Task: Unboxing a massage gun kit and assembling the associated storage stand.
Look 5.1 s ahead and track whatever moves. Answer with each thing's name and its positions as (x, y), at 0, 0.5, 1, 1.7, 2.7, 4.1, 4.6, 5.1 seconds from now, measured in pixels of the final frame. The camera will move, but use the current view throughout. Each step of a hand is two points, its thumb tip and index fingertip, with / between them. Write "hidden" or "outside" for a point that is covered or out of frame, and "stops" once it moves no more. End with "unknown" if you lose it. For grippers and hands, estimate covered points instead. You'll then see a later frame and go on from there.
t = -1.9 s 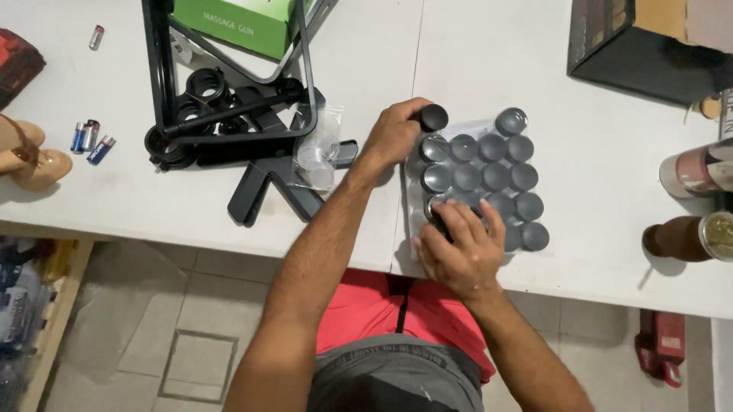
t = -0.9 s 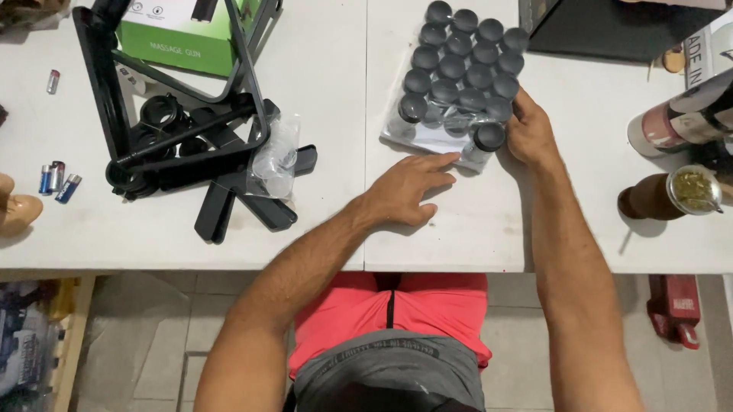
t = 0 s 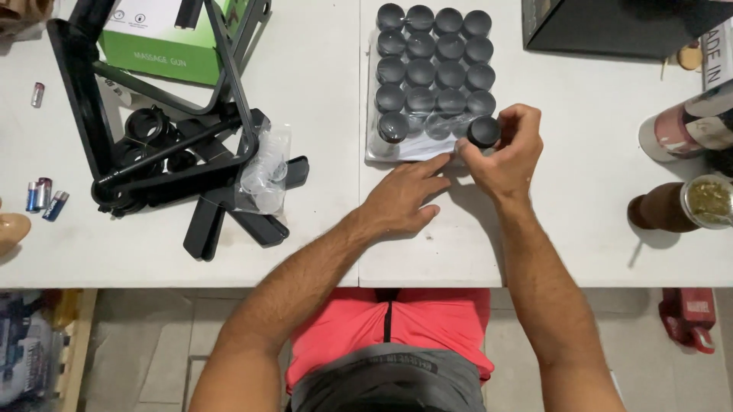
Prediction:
small clear glass jar: (473, 144) (472, 136) (453, 149) (452, 162) (427, 175) (423, 170) (416, 168) (422, 163)
black jar lid: (483, 130) (503, 122) (486, 128) (480, 139) (450, 168) (446, 167) (485, 154) (473, 180)
left hand: (436, 209)/(451, 182) (451, 200)/(452, 154) (449, 182)/(423, 133) (453, 197)/(442, 150) (438, 199)/(427, 187) (417, 186)/(421, 171) (432, 181)/(428, 149) (425, 160)/(424, 140)
right hand: (463, 140)/(504, 121) (498, 130)/(511, 103) (480, 139)/(491, 108) (475, 149)/(484, 117) (443, 179)/(433, 150) (441, 179)/(439, 151) (465, 153)/(472, 149) (446, 180)/(452, 159)

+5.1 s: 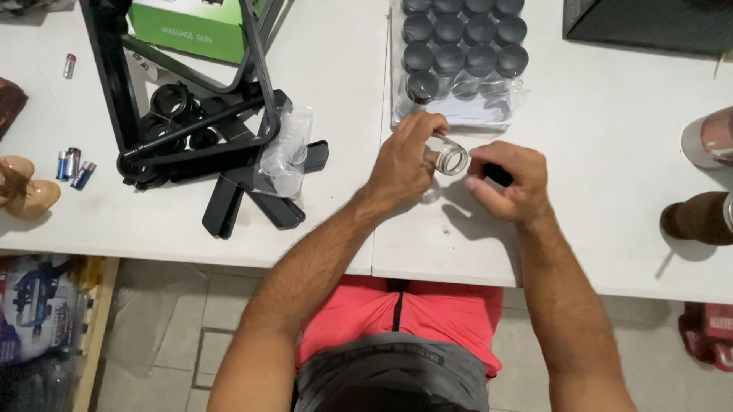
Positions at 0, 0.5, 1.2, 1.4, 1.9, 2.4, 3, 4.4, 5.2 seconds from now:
small clear glass jar: (443, 153) (451, 159) (496, 126) (505, 121) (500, 120) (463, 151) (459, 150) (457, 163) (455, 157)
black jar lid: (496, 174) (468, 180) (500, 163) (506, 161) (501, 159) (498, 165) (490, 165) (482, 150) (481, 146)
left hand: (446, 150)/(447, 129) (441, 156)/(452, 138) (454, 170)/(451, 117) (459, 175)/(459, 120) (461, 171)/(453, 129) (463, 184)/(445, 136) (455, 182)/(463, 130) (463, 183)/(463, 143) (458, 182)/(459, 141)
right hand: (467, 172)/(475, 150) (443, 178)/(440, 159) (520, 136)/(499, 137) (529, 131)/(506, 134) (511, 135)/(498, 138) (469, 161)/(469, 160) (461, 167)/(466, 162) (488, 144)/(476, 125) (483, 151)/(472, 133)

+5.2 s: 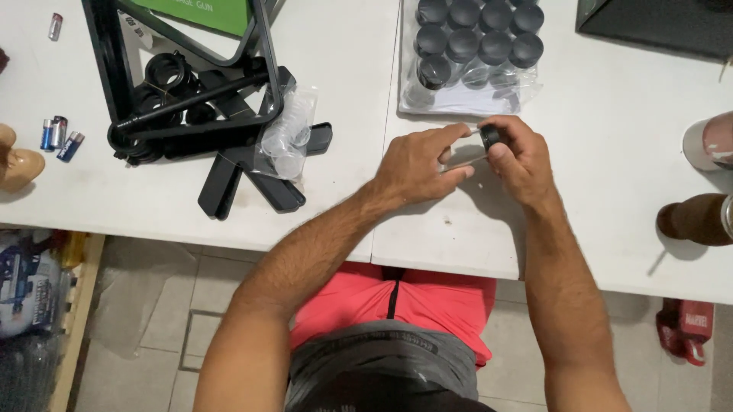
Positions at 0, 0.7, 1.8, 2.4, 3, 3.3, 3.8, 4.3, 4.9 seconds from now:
small clear glass jar: (464, 149) (465, 151) (464, 155) (474, 154) (469, 142) (523, 121) (517, 103) (509, 97) (515, 103)
black jar lid: (490, 138) (494, 142) (491, 143) (495, 138) (499, 132) (564, 115) (539, 99) (525, 80) (525, 87)
left hand: (465, 174)/(469, 132) (465, 176)/(471, 138) (470, 181)/(473, 157) (479, 174)/(479, 139) (473, 149)/(470, 115) (475, 150)/(466, 105) (475, 156)/(471, 115) (476, 142)/(471, 107) (494, 86)/(499, 80)
right hand: (493, 144)/(482, 125) (493, 155)/(484, 131) (485, 147)/(482, 142) (495, 132)/(492, 153) (492, 140)/(502, 116) (554, 122)/(574, 103) (524, 111)/(545, 100) (513, 105)/(542, 80) (520, 114)/(540, 89)

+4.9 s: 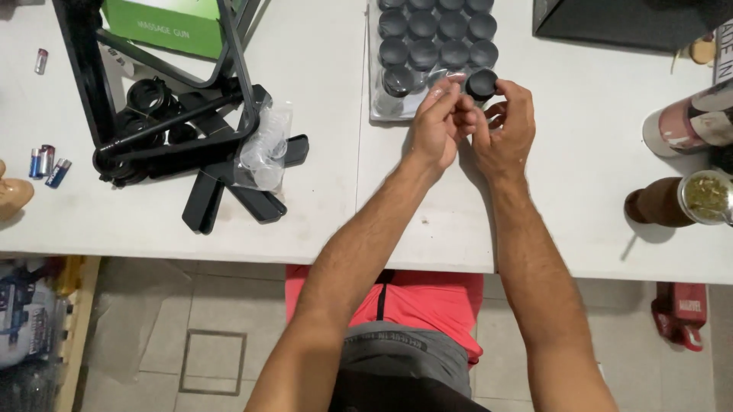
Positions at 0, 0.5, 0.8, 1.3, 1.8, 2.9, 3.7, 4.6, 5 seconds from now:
plastic-wrapped pack of jars: (433, 51) (433, 51) (433, 51) (433, 51) (435, 42) outside outside stops
small clear glass jar: (475, 100) (482, 95) (479, 96) (476, 95) (476, 94) outside outside stops
black jar lid: (482, 84) (488, 83) (485, 85) (486, 78) (483, 75) outside outside stops
black U-shaped stand bracket: (172, 154) (172, 154) (172, 154) (172, 154) (172, 154) (172, 154) (172, 154) (152, 118) (328, 150)
left hand: (455, 84)/(460, 79) (473, 88)/(474, 63) (479, 94)/(480, 65) (501, 127)/(504, 106) (416, 125)/(381, 75) (455, 24)/outside (433, 185)/(430, 146) (158, 104)/(182, 107) (362, 156)/(358, 157)
right hand: (481, 110)/(496, 85) (494, 116)/(495, 96) (506, 106)/(500, 105) (489, 107)/(512, 80) (475, 109)/(486, 114) (469, 120)/(479, 122) (467, 119)/(476, 123) (464, 120)/(473, 127) (447, 139)/(419, 109)

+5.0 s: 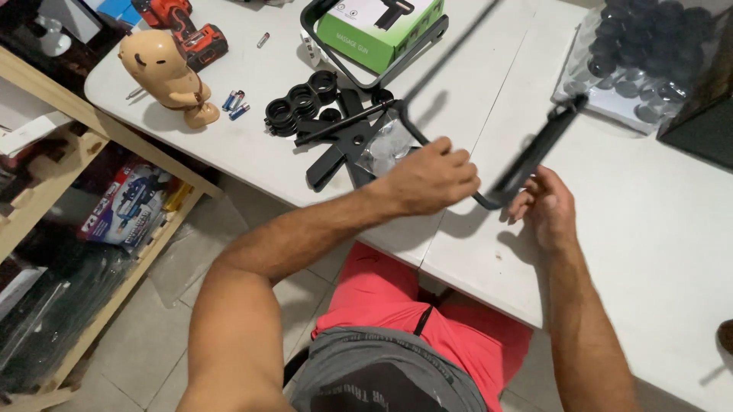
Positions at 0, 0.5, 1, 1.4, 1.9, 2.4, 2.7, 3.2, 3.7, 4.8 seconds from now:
black U-shaped stand bracket: (449, 166) (532, 191) (515, 199) (551, 226) (573, 266) (571, 257) (564, 266) (566, 264) (563, 263) (557, 264)
black U-shaped stand bracket: (334, 59) (334, 59) (335, 59) (371, 39) (525, 185) (512, 181) (514, 180) (521, 174) stops
left hand: (471, 182)/(467, 183) (469, 87)/(471, 76) (410, 68)/(406, 47) (423, 46)/(426, 32) (491, 174)/(500, 156) (471, 214)/(477, 207) (480, 220)/(484, 210) (504, 211)/(497, 208) (505, 220)/(494, 220) (525, 243)/(521, 214)
right hand: (549, 198)/(527, 169) (592, 193)/(588, 166) (587, 189)/(581, 169) (600, 186)/(589, 184) (643, 183)/(607, 193) (616, 184)/(595, 199) (604, 181)/(588, 200) (606, 182)/(589, 199) (604, 181)/(588, 198) (611, 181)/(595, 190)

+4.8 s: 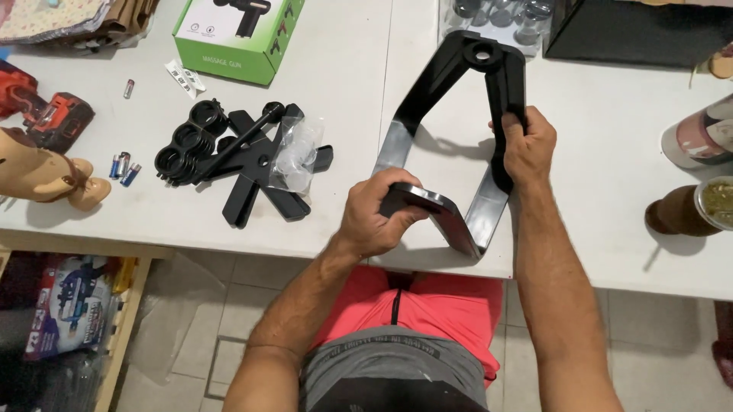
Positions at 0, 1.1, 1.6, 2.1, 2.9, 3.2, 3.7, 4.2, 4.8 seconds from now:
black U-shaped stand bracket: (488, 206) (489, 203) (486, 183) (485, 158) (499, 161) (490, 164) (493, 149) (491, 143) (489, 140)
left hand: (431, 210)/(418, 183) (430, 206)/(422, 163) (412, 181)/(430, 172) (434, 185)/(442, 168) (433, 194)/(437, 153) (434, 222)/(434, 199) (410, 211)/(402, 206) (433, 212)/(430, 195) (440, 219)/(440, 183)
right hand: (506, 111)/(497, 124) (517, 110)/(512, 113) (504, 85)/(494, 96) (496, 94)/(503, 80) (493, 98)/(497, 102) (490, 99)/(499, 97) (504, 99)/(499, 96) stops

